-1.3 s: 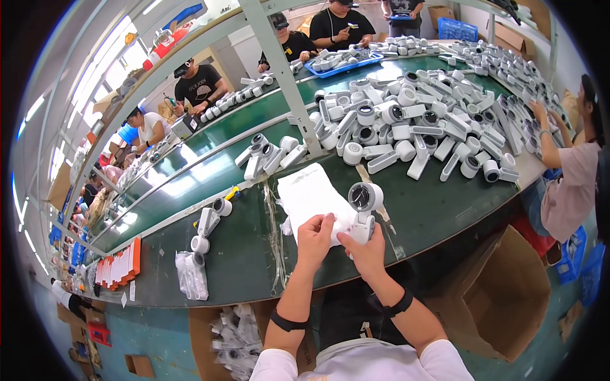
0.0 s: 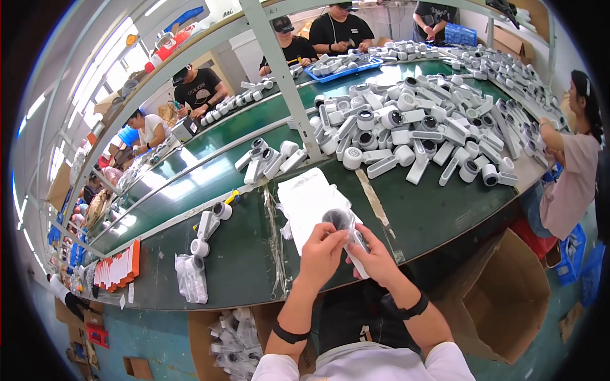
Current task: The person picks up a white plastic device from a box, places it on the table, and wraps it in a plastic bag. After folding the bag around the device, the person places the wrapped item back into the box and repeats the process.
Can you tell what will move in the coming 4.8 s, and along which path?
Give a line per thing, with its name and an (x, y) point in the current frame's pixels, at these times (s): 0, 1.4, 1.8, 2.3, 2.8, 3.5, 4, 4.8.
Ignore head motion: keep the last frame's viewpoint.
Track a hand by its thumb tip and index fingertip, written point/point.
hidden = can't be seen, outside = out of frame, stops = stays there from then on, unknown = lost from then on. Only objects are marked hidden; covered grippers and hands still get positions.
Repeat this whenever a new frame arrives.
white handheld fan: (347, 238) (359, 223) (339, 227) (336, 229) (326, 233) (361, 227) (366, 224) (320, 239)
clear plastic bag: (351, 238) (357, 226) (341, 222) (338, 225) (334, 228) (359, 222) (362, 220) (326, 240)
left hand: (343, 237)/(343, 231) (343, 257)/(342, 247) (337, 244)/(342, 232) (326, 246)/(331, 235) (315, 242)/(327, 235) (348, 257)/(341, 239) (339, 248)/(339, 244) (321, 242)/(326, 231)
right hand: (349, 247)/(352, 227) (369, 225)/(367, 217) (362, 230)/(361, 220) (349, 247)/(350, 225) (358, 245)/(359, 237) (369, 234)/(355, 233) (376, 231)/(360, 234) (353, 246)/(354, 242)

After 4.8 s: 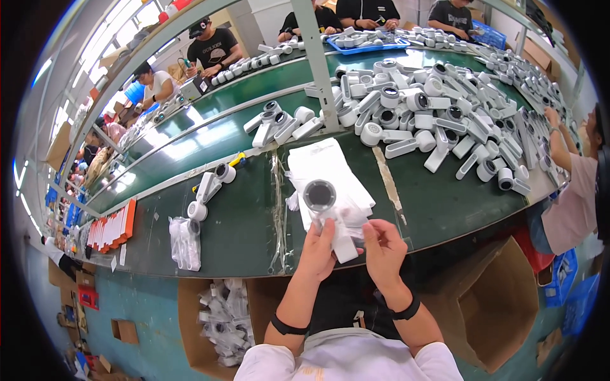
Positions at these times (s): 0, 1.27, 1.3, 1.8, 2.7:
white handheld fan: (329, 215) (190, 309) (192, 316) (224, 337) hidden
clear plastic bag: (335, 217) (194, 309) (197, 315) (226, 335) hidden
left hand: (330, 219)/(336, 207) (207, 306)/(204, 308) (210, 315)/(208, 319) (231, 341)/(225, 341) (199, 237)/(177, 232)
right hand: (364, 228)/(365, 224) (366, 230)/(368, 227) (366, 232)/(367, 229) (363, 237)/(365, 236) (355, 240)/(358, 239)

